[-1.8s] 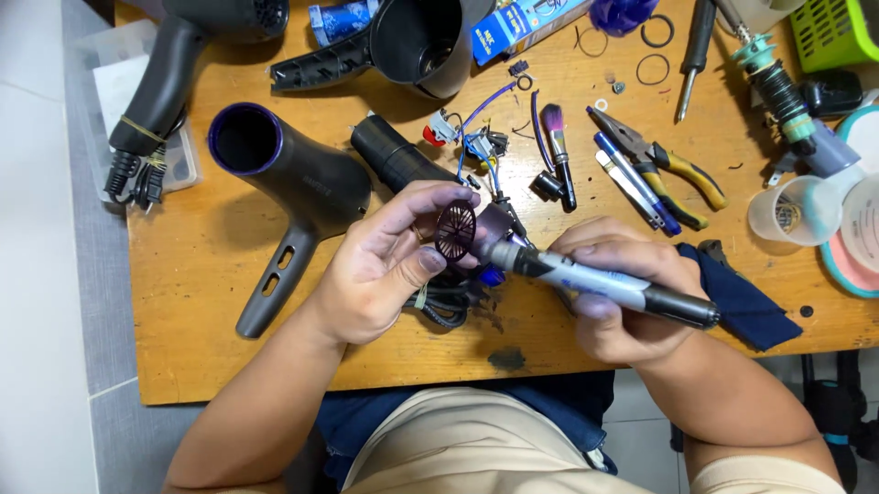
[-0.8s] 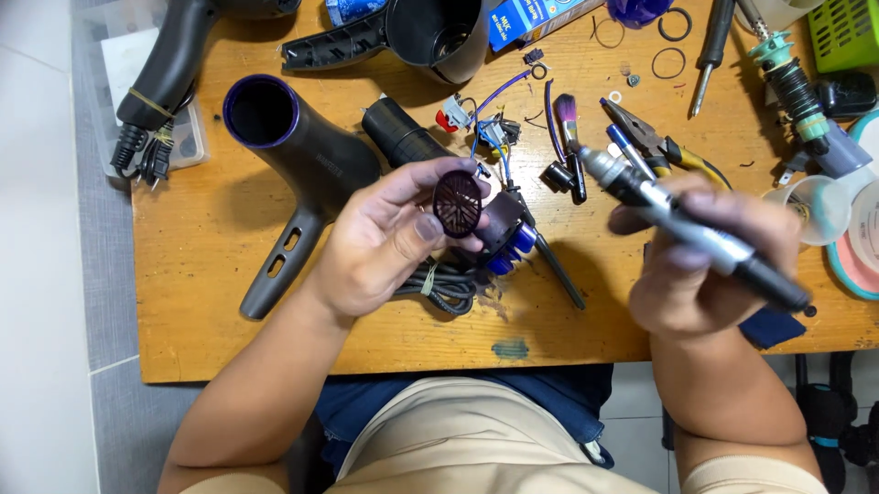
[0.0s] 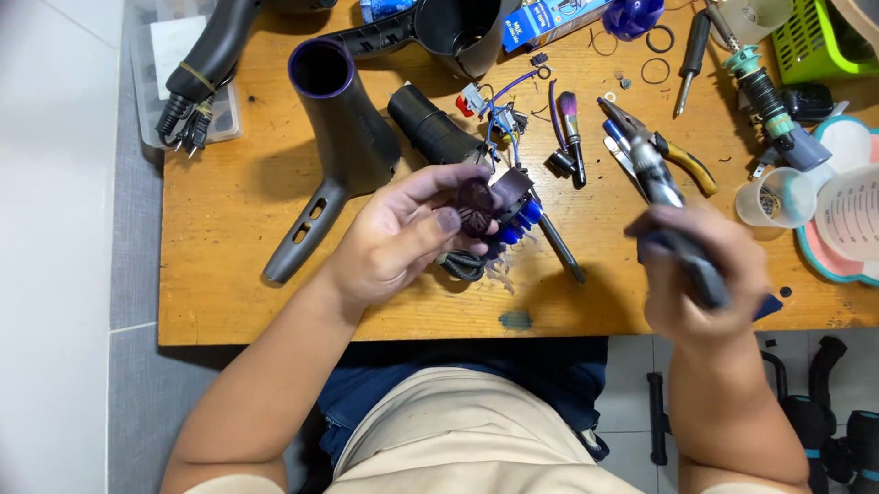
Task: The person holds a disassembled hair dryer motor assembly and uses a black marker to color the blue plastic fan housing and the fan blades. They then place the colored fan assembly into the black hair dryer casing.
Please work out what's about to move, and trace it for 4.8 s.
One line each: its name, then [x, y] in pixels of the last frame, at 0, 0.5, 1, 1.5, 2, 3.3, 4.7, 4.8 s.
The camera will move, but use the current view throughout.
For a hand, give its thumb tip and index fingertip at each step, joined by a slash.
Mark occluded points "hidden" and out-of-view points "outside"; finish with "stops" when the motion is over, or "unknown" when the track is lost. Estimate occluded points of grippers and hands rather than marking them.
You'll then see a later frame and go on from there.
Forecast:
black and silver marker: [676, 220] [590, 202] [560, 193] stops
small round grille: [475, 207] [472, 256] [502, 284] [545, 250] [626, 201] hidden hidden hidden
black hair dryer casing with purple rim: [346, 130] [346, 130] [346, 130] [346, 130] [207, 97] [395, 291] [411, 285] [374, 294]
left hand: [454, 220]/[479, 170] [462, 295]/[439, 202] [497, 320]/[422, 221] [424, 238]/[293, 135] [68, 68]/[84, 25] [325, 231]/[343, 233] [334, 251]/[347, 224] [340, 281]/[302, 211]
right hand: [647, 240]/[644, 218] [598, 243]/[603, 186] [541, 294]/[496, 203] [572, 280]/[551, 167] [621, 243]/[713, 144] [338, 302]/[352, 284] [369, 261]/[350, 243] [384, 264]/[347, 227]

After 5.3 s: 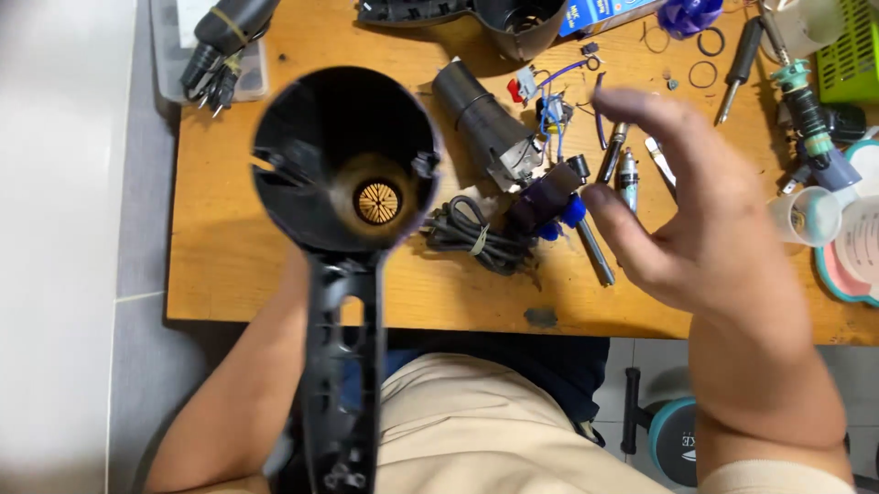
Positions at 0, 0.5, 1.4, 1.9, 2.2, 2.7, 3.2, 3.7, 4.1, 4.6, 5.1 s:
small round grille: [378, 203] [378, 176] [378, 131] hidden hidden hidden hidden hidden hidden hidden [374, 132]
black hair dryer casing with purple rim: [343, 192] [320, 114] [413, 137] [435, 144] [443, 150] [443, 150] [437, 151] [432, 137] [431, 134] [428, 127] [424, 148]
motor and heater assembly with blue fan: [511, 151] [508, 155] [655, 93] [669, 151] [662, 126] [638, 88] [657, 78] [704, 19] [681, 40] [673, 65] [636, 115]
left hand: [445, 224]/[400, 130] [424, 137]/[398, 87] [421, 148]/[380, 98] [420, 158]/[396, 82] [425, 165]/[394, 90] [416, 163]/[392, 90] [414, 155]/[390, 81] [417, 160]/[389, 89] [424, 154]/[387, 82] [428, 154]/[384, 78] [435, 172]/[382, 89]
right hand: [598, 184]/[609, 97] [511, 237]/[569, 168] [793, 154]/[799, 61] [751, 274]/[844, 111] [782, 204]/[840, 27] [805, 28]/outside [802, 115]/outside outside/[764, 7] outside/[753, 13] [875, 74]/[813, 34] [802, 161]/[806, 165]

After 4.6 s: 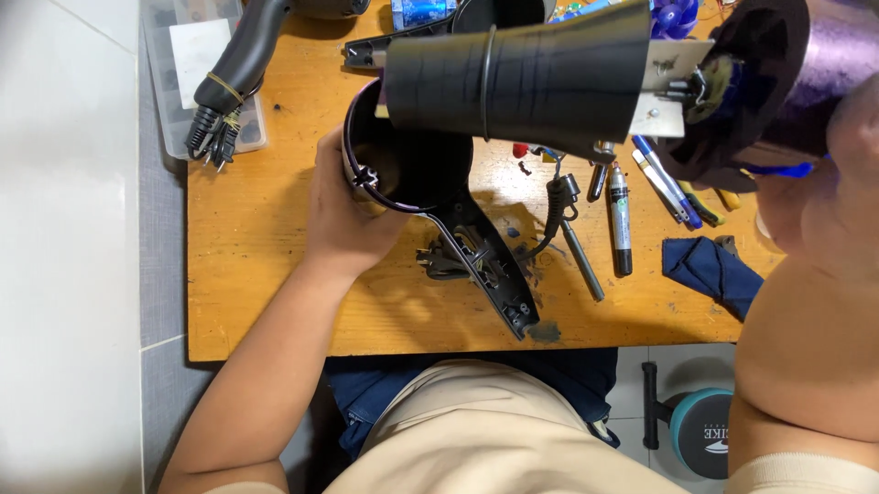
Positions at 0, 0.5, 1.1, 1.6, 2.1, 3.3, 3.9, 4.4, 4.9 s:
black hair dryer casing with purple rim: [415, 167] [414, 187] [413, 163] [404, 172] [406, 177] [408, 179] [396, 194] [426, 198] [432, 200]
motor and heater assembly with blue fan: [646, 85] [621, 124] [528, 113] [484, 150] [477, 161] [456, 159] [447, 185] [414, 182] [418, 186]
left hand: [418, 189]/[370, 125] [426, 206]/[369, 136] [420, 206]/[371, 138] [425, 205]/[375, 145] [425, 207]/[380, 145] [426, 213]/[382, 147] [442, 223]/[389, 146] [440, 257]/[383, 137] [441, 257]/[380, 119]
right hand: [833, 89]/[776, 48] [787, 158]/[791, 162] [554, 141]/[561, 17] [490, 229]/[466, 63] [456, 226]/[461, 72] [470, 217]/[444, 80] [449, 264]/[490, 108] [522, 223]/[483, 149] [507, 221]/[503, 175]

